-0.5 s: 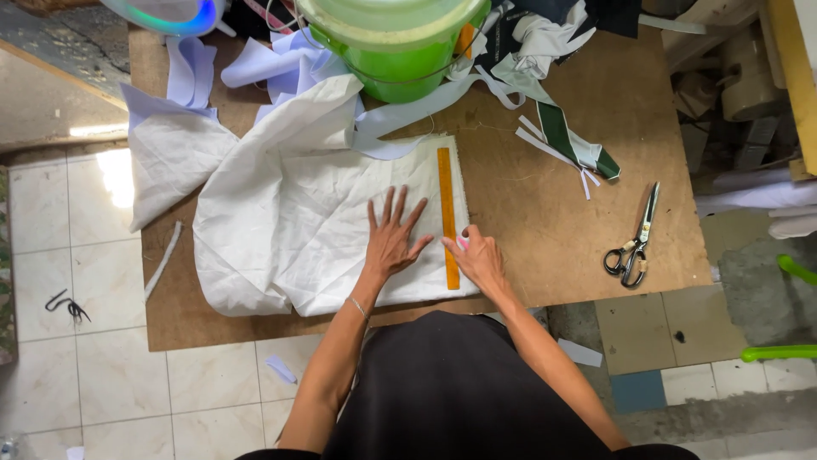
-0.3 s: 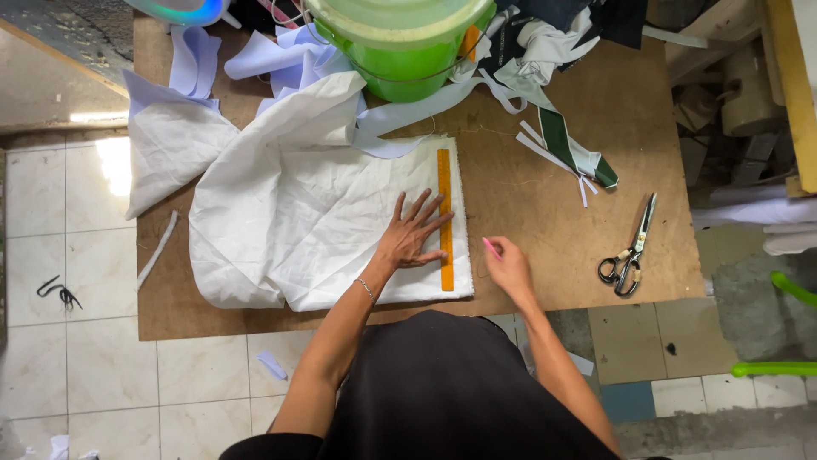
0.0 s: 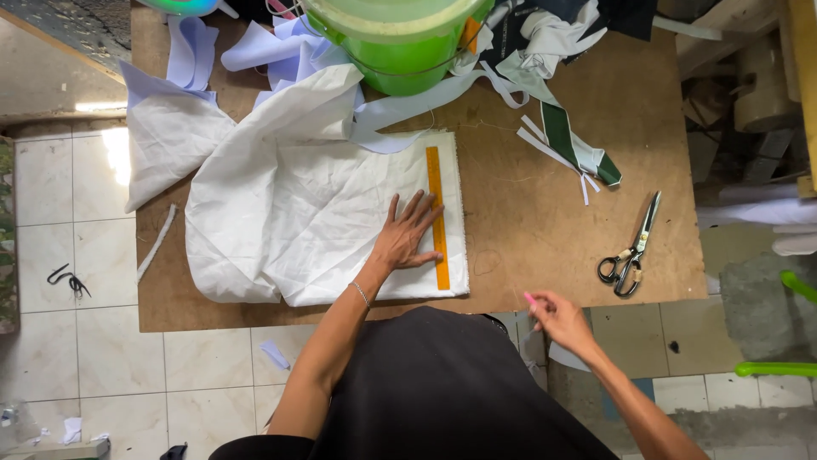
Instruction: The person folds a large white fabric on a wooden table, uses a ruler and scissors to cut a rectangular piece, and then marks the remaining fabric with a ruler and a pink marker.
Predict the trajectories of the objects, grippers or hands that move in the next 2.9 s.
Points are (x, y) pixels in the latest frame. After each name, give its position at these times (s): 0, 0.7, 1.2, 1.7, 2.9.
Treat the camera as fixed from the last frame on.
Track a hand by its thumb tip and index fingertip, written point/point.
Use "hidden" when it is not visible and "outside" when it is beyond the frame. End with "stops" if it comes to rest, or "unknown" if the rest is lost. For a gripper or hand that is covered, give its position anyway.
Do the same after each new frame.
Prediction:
orange ruler: (438, 218) (437, 216) (435, 215) (436, 221) (372, 261)
pink marker: (534, 303) (449, 169) (444, 186) (467, 272) (488, 272)
left hand: (445, 257)/(442, 210) (445, 246)/(438, 201) (441, 245)/(436, 201) (441, 231)/(427, 209) (360, 260)/(367, 255)
right hand: (533, 304)/(530, 294) (450, 176)/(450, 171) (444, 193)/(448, 198) (467, 280)/(469, 278) (489, 277)/(490, 273)

